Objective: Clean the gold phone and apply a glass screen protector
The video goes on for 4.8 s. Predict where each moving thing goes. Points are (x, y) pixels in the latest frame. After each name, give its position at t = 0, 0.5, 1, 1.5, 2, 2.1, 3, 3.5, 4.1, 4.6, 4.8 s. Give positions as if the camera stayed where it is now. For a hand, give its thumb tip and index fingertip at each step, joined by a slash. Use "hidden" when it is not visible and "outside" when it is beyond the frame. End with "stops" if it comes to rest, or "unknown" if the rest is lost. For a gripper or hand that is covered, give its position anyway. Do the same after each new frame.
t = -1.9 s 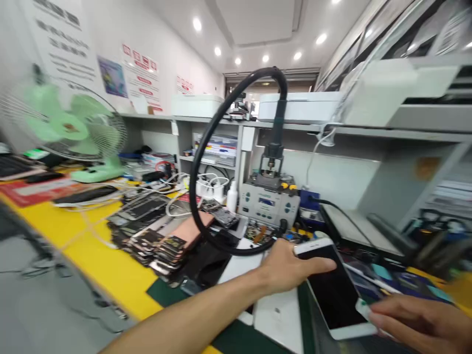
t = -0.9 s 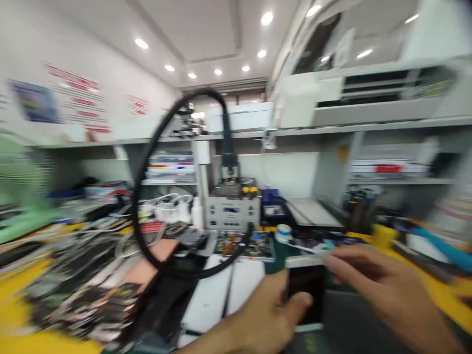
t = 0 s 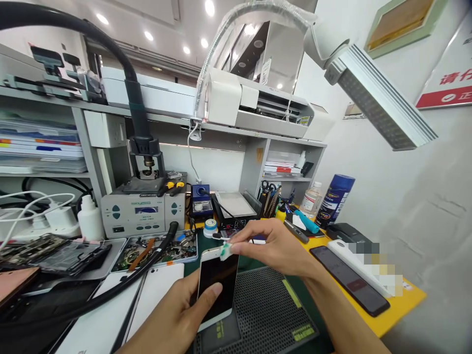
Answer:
white-fronted gold phone: (218, 287) (204, 276) (190, 254) (196, 261) (195, 260) (194, 261) (238, 313) stops
small white and green wipe: (225, 251) (216, 261) (228, 288) (216, 260) (223, 250) (223, 248) (249, 268) (251, 238) (219, 248) stops
left hand: (228, 279)/(238, 267) (210, 260)/(214, 263) (189, 242)/(193, 239) (194, 247)/(200, 243) (194, 246)/(201, 243) (194, 246)/(201, 243) (213, 276)/(210, 296) (211, 281)/(210, 302) (213, 279)/(213, 297) (209, 278)/(210, 294) (208, 282)/(209, 295)
right hand: (229, 250)/(230, 250) (213, 266)/(228, 266) (229, 296)/(242, 285) (210, 269)/(223, 266) (210, 251)/(218, 268) (210, 250)/(219, 267) (243, 286)/(262, 283) (241, 249)/(253, 261) (240, 230)/(246, 244) (263, 205)/(265, 204) (258, 205)/(263, 203)

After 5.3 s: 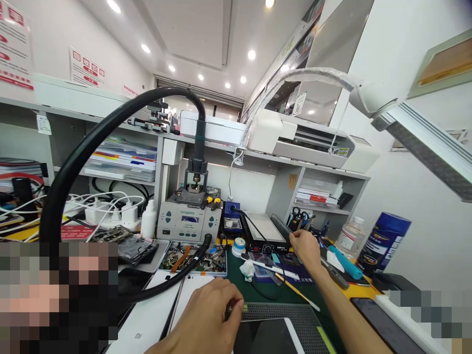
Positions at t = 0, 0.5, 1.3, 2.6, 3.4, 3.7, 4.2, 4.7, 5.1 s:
black-edged glass screen protector: (282, 229) (283, 230) (280, 218) (226, 253) (225, 247) (232, 253) (235, 250) (234, 248) (236, 243)
left hand: (240, 304)/(240, 315) (238, 298)/(239, 311) (235, 267)/(235, 269) (229, 254)/(227, 265) (224, 247)/(225, 257) (232, 255)/(229, 269) (244, 271)/(239, 279) (244, 274)/(238, 273) (231, 247)/(226, 269)
right hand: (289, 236)/(292, 234) (295, 231)/(298, 230) (293, 219)/(292, 224) outside/(250, 318) (253, 324)/(248, 301) (248, 280)/(249, 294) (250, 275)/(250, 291) (253, 268)/(251, 289) (250, 273)/(248, 292)

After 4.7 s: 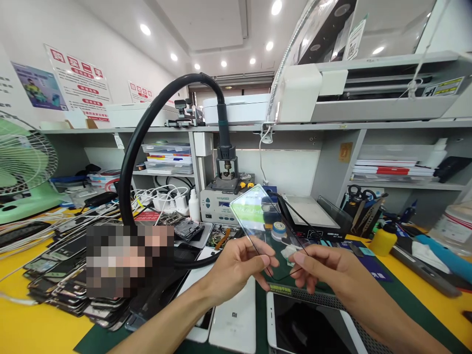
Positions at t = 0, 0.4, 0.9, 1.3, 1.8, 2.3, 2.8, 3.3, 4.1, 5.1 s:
black-edged glass screen protector: (268, 231) (270, 226) (269, 230) (270, 229) (271, 233) (271, 228) (270, 230) (267, 236) (267, 236) (279, 247)
left hand: (279, 258)/(274, 257) (262, 230)/(260, 252) (267, 238)/(259, 254) (268, 240)/(259, 253) (264, 242)/(269, 246) (262, 237)/(267, 246) (269, 241)/(263, 250) (263, 233)/(256, 240) (256, 226)/(259, 234) (265, 243)/(268, 248)
right hand: (290, 253)/(291, 274) (288, 258)/(287, 278) (288, 261)/(289, 280) (287, 263)/(290, 284) (290, 260)/(295, 286) (294, 256)/(295, 278) (291, 258)/(294, 278) (290, 266)/(296, 285) (292, 263)/(295, 279) (298, 240)/(303, 262)

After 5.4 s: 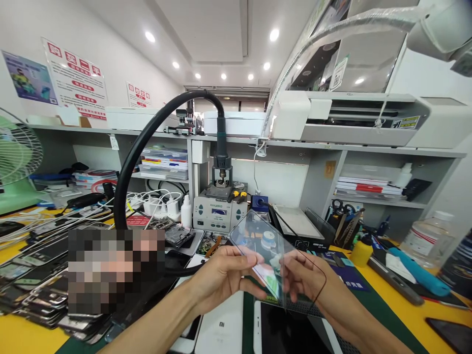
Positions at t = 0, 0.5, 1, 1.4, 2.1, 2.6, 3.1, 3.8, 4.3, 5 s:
black-edged glass screen protector: (277, 261) (288, 286) (294, 285) (294, 281) (282, 245) (284, 241) (294, 245) (269, 293) (288, 291) (288, 292)
clear backing film: hidden (277, 277) (284, 283) (284, 280) (244, 243) (250, 234) (212, 253) (208, 260) (203, 267) (203, 267)
left hand: (260, 257)/(263, 266) (268, 275)/(272, 281) (269, 272)/(276, 276) (268, 261)/(271, 273) (252, 238)/(249, 253) (252, 245)/(254, 243) (216, 243)/(210, 248) (233, 308)/(249, 262) (252, 306)/(263, 262) (255, 309)/(259, 261)
right hand: (281, 253)/(283, 273) (274, 263)/(279, 282) (268, 276)/(276, 297) (264, 275)/(266, 291) (274, 275)/(278, 236) (282, 265)/(289, 233) (290, 259)/(297, 229) (302, 322)/(280, 266) (332, 298)/(331, 306) (331, 298)/(327, 297)

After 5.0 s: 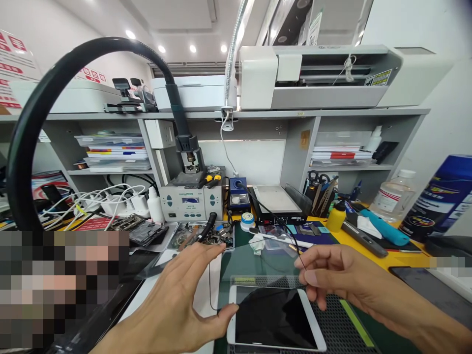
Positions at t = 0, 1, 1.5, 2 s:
black-edged glass screen protector: (258, 275) (259, 278) (260, 278) (262, 254)
left hand: (225, 298)/(225, 248) (226, 299)/(226, 252) (227, 302)/(232, 253) (219, 264)/(229, 268)
right hand: (302, 273)/(299, 272) (298, 277)/(289, 260) (297, 265)/(290, 261) (318, 245)/(302, 224)

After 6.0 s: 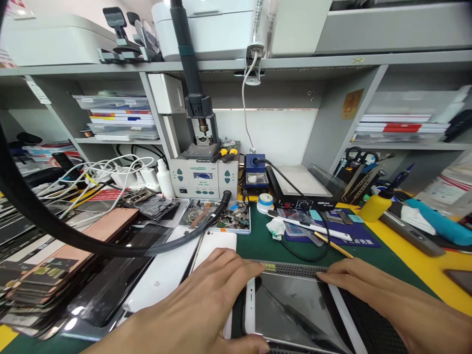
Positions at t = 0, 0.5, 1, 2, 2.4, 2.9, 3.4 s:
left hand: outside/(265, 275) (248, 336)/(263, 274) (251, 332)/(275, 294) (246, 333)/(273, 303) (253, 326)/(278, 323) (253, 323)/(287, 338) (265, 343)/(291, 337)

